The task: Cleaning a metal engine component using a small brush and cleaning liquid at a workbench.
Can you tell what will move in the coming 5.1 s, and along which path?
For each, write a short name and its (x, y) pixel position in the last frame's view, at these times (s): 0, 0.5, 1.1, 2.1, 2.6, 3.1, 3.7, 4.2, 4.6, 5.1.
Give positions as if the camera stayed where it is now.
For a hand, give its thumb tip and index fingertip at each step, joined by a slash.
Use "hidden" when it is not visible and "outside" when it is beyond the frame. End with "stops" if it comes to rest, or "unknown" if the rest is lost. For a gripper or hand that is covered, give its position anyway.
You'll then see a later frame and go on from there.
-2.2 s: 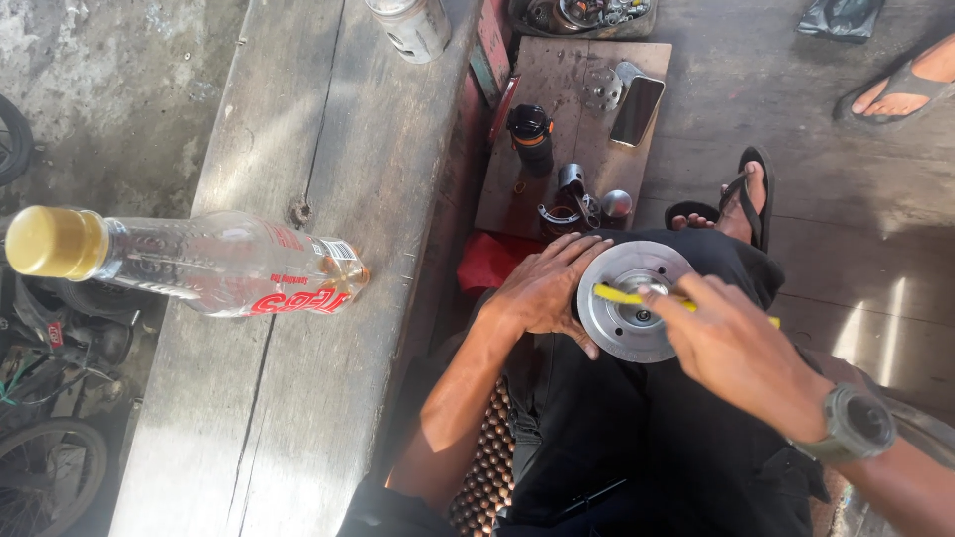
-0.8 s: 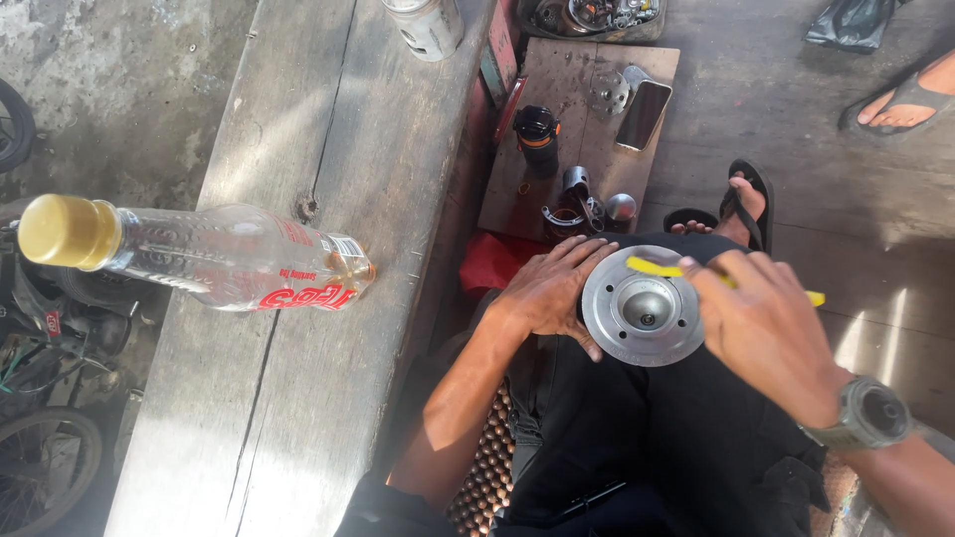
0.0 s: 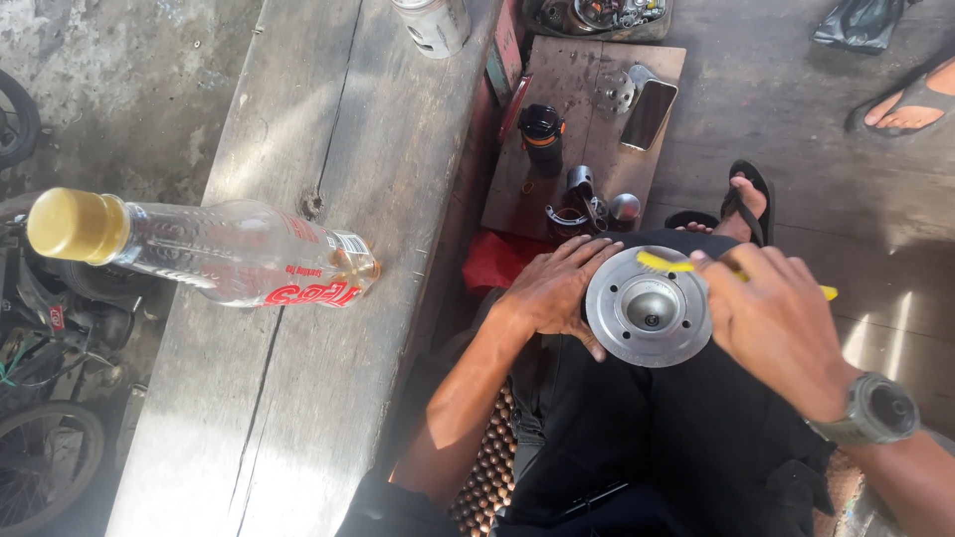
yellow wire brush: (736, 276) (697, 300) (723, 283) (703, 295) (693, 298) (724, 280) (688, 289) (705, 274) (692, 279) (723, 248)
right hand: (722, 287)/(700, 269) (683, 309)/(661, 294) (695, 288)/(690, 276) (679, 304)/(666, 288) (674, 312)/(655, 290) (705, 291)/(683, 271) (684, 306)/(652, 288) (698, 290)/(668, 272) (678, 294)/(668, 297) (698, 268)/(688, 257)

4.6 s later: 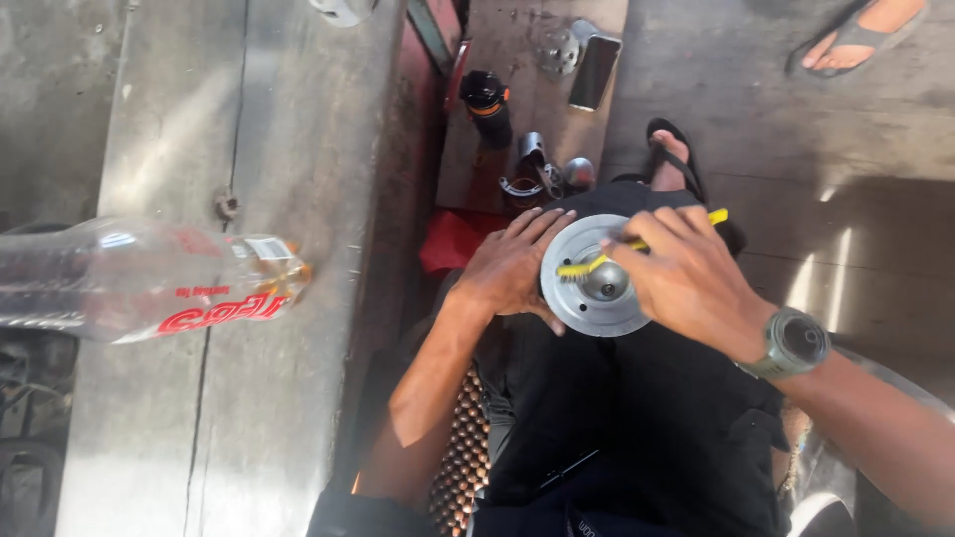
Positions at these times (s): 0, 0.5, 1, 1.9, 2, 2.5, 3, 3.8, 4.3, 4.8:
yellow wire brush: (642, 245) (670, 210) (673, 214) (655, 232) (632, 251) (652, 232) (671, 211) (661, 213) (643, 233) (619, 260)
right hand: (629, 261)/(619, 265) (646, 233)/(635, 222) (667, 230)/(638, 225) (661, 252)/(626, 239) (638, 258)/(601, 257) (651, 252)/(619, 241) (666, 227)/(637, 221) (625, 230)/(625, 221) (603, 257)/(611, 252) (593, 276)/(599, 285)

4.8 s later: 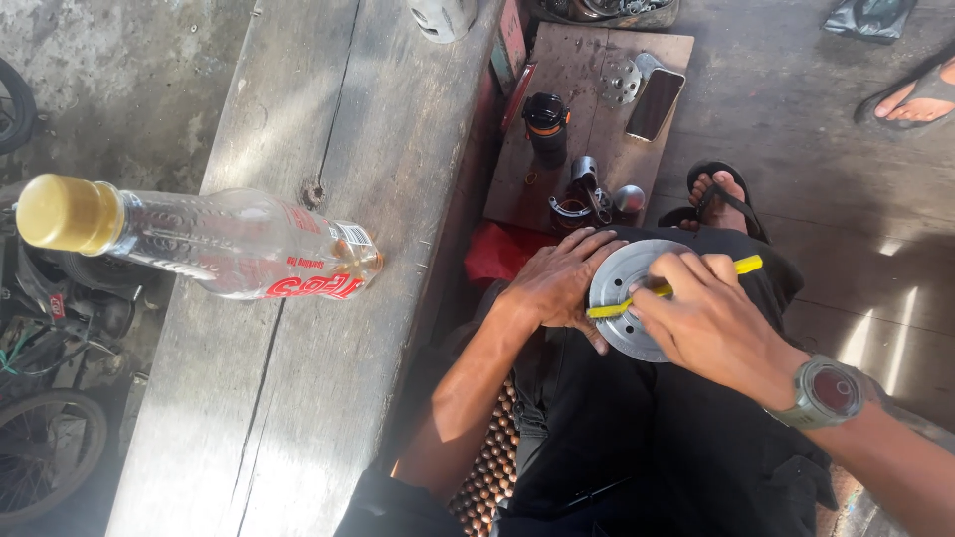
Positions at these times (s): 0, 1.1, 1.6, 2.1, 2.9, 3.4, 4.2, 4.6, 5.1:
yellow wire brush: (675, 288) (697, 268) (672, 289) (680, 281) (674, 287) (697, 265) (692, 272) (681, 282) (700, 266)
right hand: (646, 301)/(651, 310) (654, 292)/(661, 294) (638, 311)/(643, 311) (640, 310)/(646, 303) (636, 306)/(645, 308) (650, 290)/(662, 283) (647, 296)/(657, 290) (642, 305)/(648, 296) (656, 279)/(662, 271)

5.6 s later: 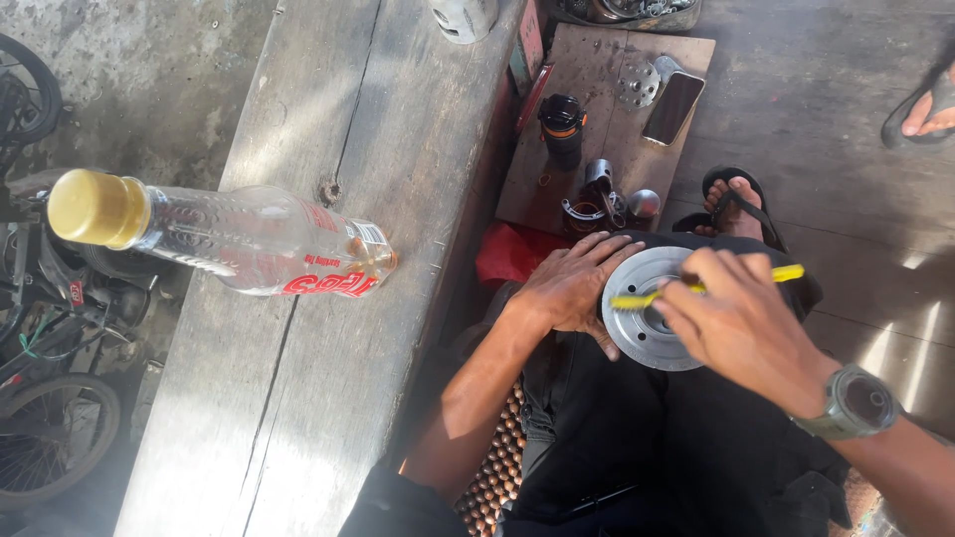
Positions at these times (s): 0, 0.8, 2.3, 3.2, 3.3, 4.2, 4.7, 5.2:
yellow wire brush: (706, 286) (704, 292) (703, 289) (331, 267) (338, 267) outside outside outside
clear plastic bottle with gold cap: (240, 239) (240, 239) (240, 239) (240, 239) (228, 244) outside outside outside
round finned metal cylinder head: (664, 309) (664, 309) (662, 309) (666, 313) (661, 311) (630, 437) (629, 451) (645, 447)
left hand: (611, 367)/(642, 244) (610, 368)/(641, 244) (611, 368)/(640, 243) (619, 353)/(643, 248) (624, 350)/(638, 248) (602, 472)/(612, 336) (600, 472)/(601, 382) (617, 453)/(615, 357)
right hand: (661, 307)/(672, 304) (661, 313)/(669, 307) (663, 302)/(670, 300) (298, 305)/(285, 184) (312, 306)/(287, 201) (953, 107)/outside unknown

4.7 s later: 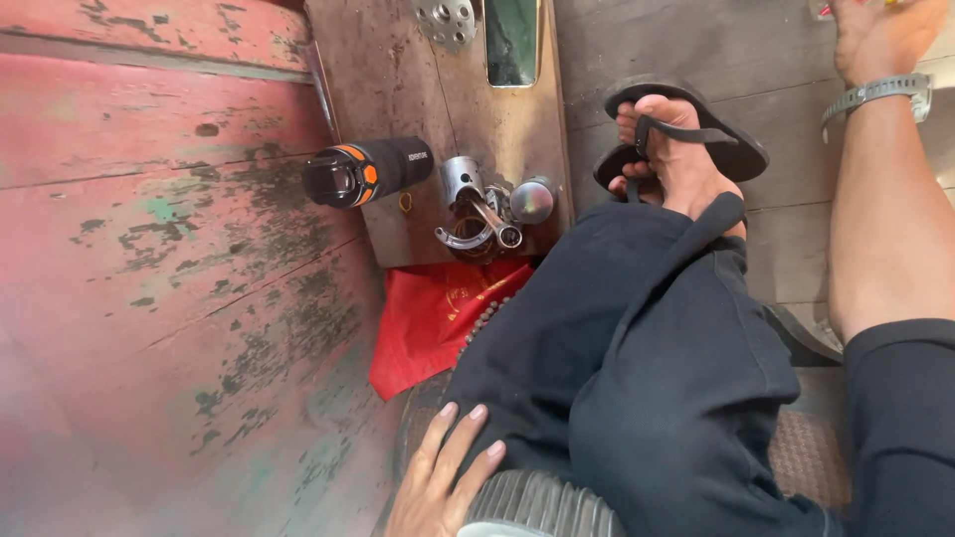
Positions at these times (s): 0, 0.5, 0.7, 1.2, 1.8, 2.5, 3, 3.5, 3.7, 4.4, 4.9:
yellow wire brush: (850, 39) (861, 20) (825, 37) (666, 156) (637, 295) (645, 294) (646, 294) (644, 296) (644, 294) (646, 294) (639, 301)
clear plastic bottle with gold cap: (808, 36) (792, 19) (786, 12) hidden hidden hidden hidden hidden hidden hidden hidden
round finned metal cylinder head: (537, 515) (550, 507) (554, 486) (555, 383) (569, 338) stops
left hand: outside/(499, 445) (526, 519)/(504, 416) (542, 517)/(504, 384) (525, 458)/(515, 315) (542, 410)/(534, 280) stops

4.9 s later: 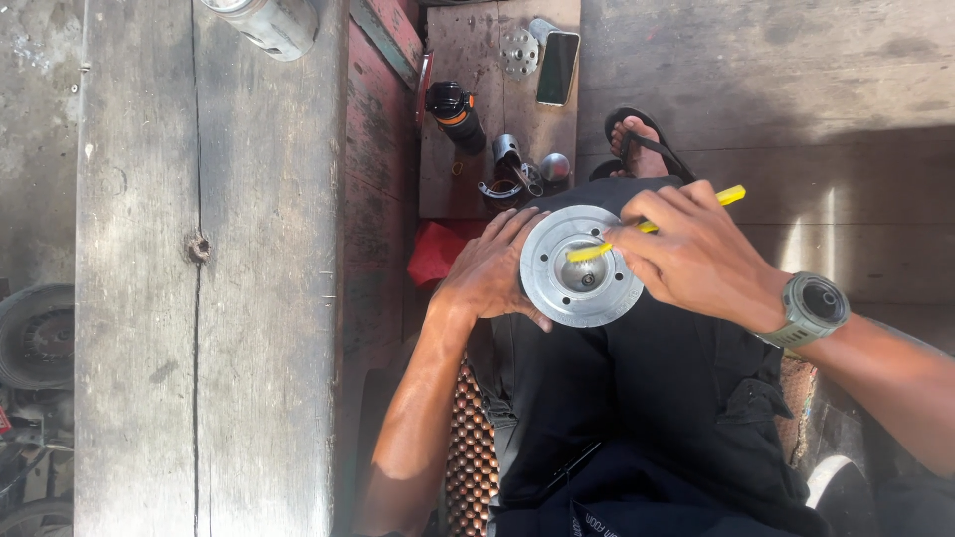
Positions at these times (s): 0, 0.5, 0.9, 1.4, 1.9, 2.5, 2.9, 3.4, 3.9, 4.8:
yellow wire brush: (655, 225) (652, 226) (661, 217) (656, 223) (670, 211) (671, 210) (666, 213) (651, 225) (666, 213) (643, 229)
right hand: (626, 247)/(622, 254) (622, 247)/(613, 249) (627, 240)/(618, 240) (628, 244)/(615, 244) (636, 235)/(623, 231) (636, 235)/(625, 230) (633, 236)/(621, 232) (621, 244)/(610, 244) (633, 237)/(628, 238) (616, 251)/(621, 260)

